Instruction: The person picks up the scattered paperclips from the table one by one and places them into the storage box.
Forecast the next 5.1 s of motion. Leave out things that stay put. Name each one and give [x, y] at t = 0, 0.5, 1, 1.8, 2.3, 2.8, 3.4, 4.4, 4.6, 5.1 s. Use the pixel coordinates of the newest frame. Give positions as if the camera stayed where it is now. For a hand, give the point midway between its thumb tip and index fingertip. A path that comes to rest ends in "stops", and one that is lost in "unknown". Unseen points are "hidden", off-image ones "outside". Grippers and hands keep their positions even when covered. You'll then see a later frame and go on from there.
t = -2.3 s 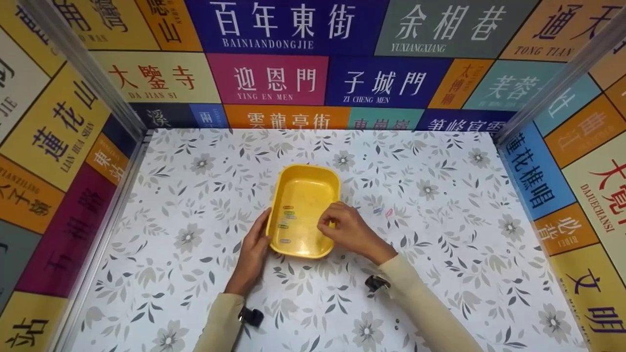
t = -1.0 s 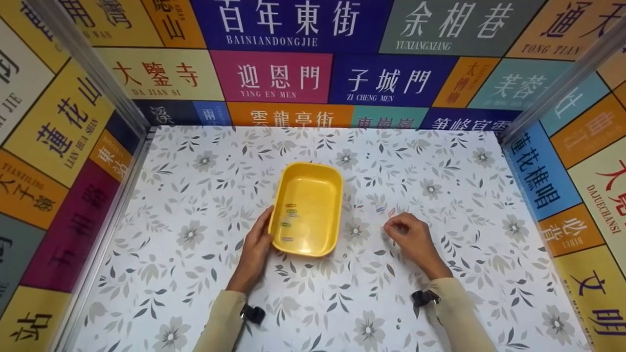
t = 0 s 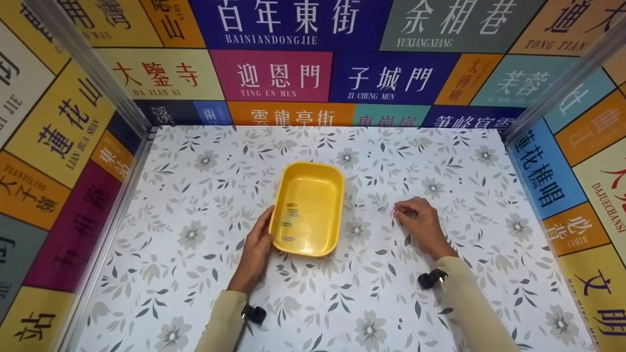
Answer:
pink paperclip: [393, 211] [393, 210] [392, 210] [395, 211] [393, 211] [388, 211] [377, 211] [359, 209] [357, 208] [345, 206]
right hand: [400, 205] [400, 205] [401, 208] [403, 205] [400, 206] [394, 207] [383, 208] [368, 208] [364, 207] [354, 202]

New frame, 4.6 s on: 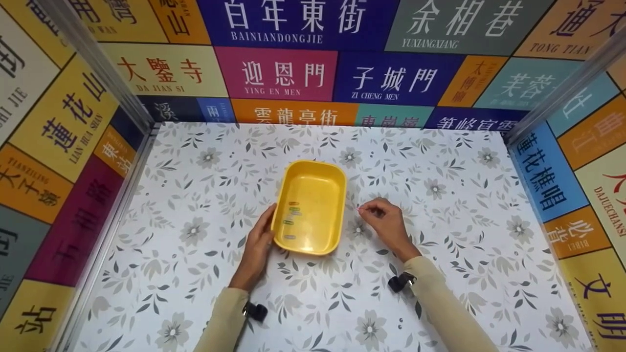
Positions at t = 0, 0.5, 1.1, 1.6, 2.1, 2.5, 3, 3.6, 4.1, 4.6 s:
pink paperclip: [359, 207] [348, 205] [335, 198] [324, 192] [312, 191] [303, 192] [295, 196] [293, 202] stops
right hand: [366, 206] [356, 202] [342, 194] [330, 188] [318, 187] [310, 188] [301, 190] [299, 196] [303, 188] [326, 188]

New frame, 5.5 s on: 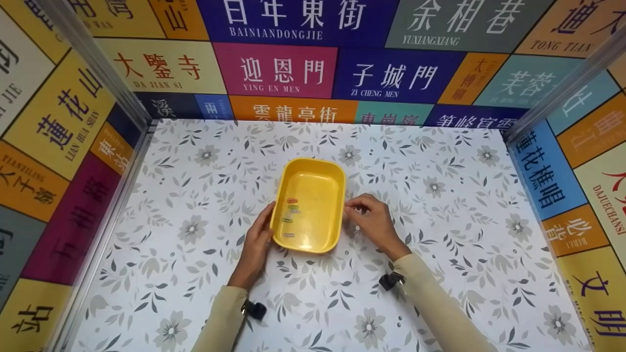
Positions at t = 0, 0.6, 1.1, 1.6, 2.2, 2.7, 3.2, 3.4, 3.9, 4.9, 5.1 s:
right hand: [351, 203] [365, 209] [373, 213] [381, 216] [392, 222] [399, 231] [404, 237] [405, 240] stops

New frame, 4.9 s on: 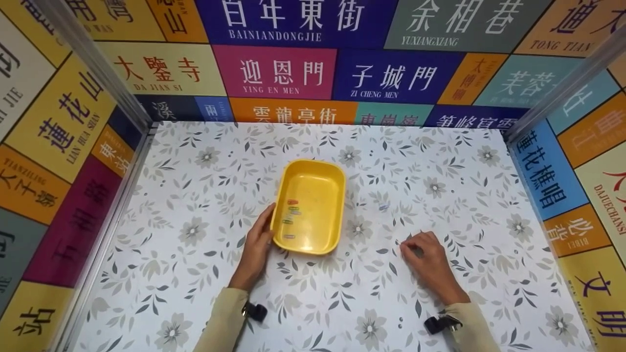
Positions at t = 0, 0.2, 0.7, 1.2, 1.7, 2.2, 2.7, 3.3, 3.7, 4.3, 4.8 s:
pale yellow paperclip: [401, 246] [401, 246] [400, 244] [396, 239] [391, 235] [387, 231] [375, 228] [356, 222] [345, 216] [324, 210] [312, 208]
right hand: [408, 242] [409, 242] [408, 240] [402, 234] [399, 232] [393, 228] [383, 224] [363, 219] [351, 213] [330, 207] [319, 205]

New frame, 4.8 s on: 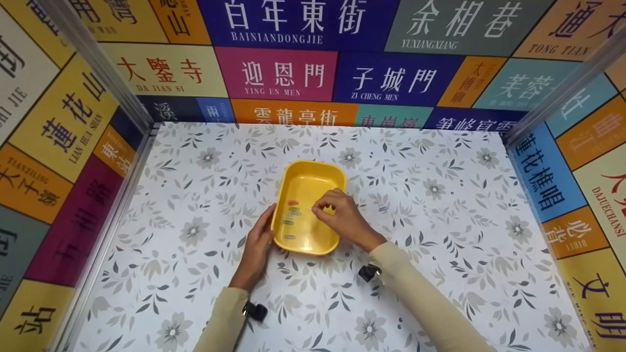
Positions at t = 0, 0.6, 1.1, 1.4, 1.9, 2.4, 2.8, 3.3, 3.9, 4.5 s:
pale yellow paperclip: [312, 208] [304, 206] [299, 201] [298, 199] [298, 196] [299, 196] [297, 195] hidden hidden hidden
right hand: [319, 206] [311, 202] [306, 197] [306, 196] [309, 193] [312, 193] [309, 192] [309, 188] [316, 178] [326, 181]

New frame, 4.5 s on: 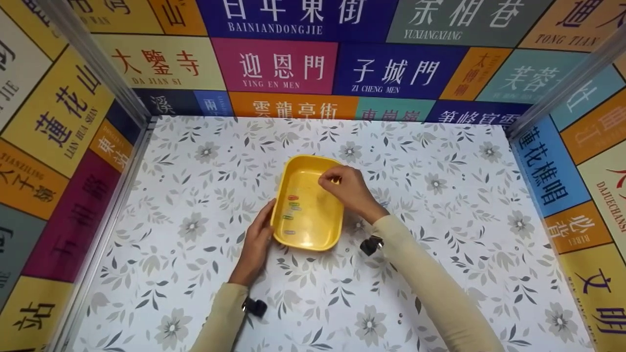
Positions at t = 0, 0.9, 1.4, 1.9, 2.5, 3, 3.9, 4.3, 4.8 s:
right hand: [326, 176] [343, 191] [353, 197] [366, 201] [372, 205] [379, 206] [391, 206] [395, 202] [392, 200]

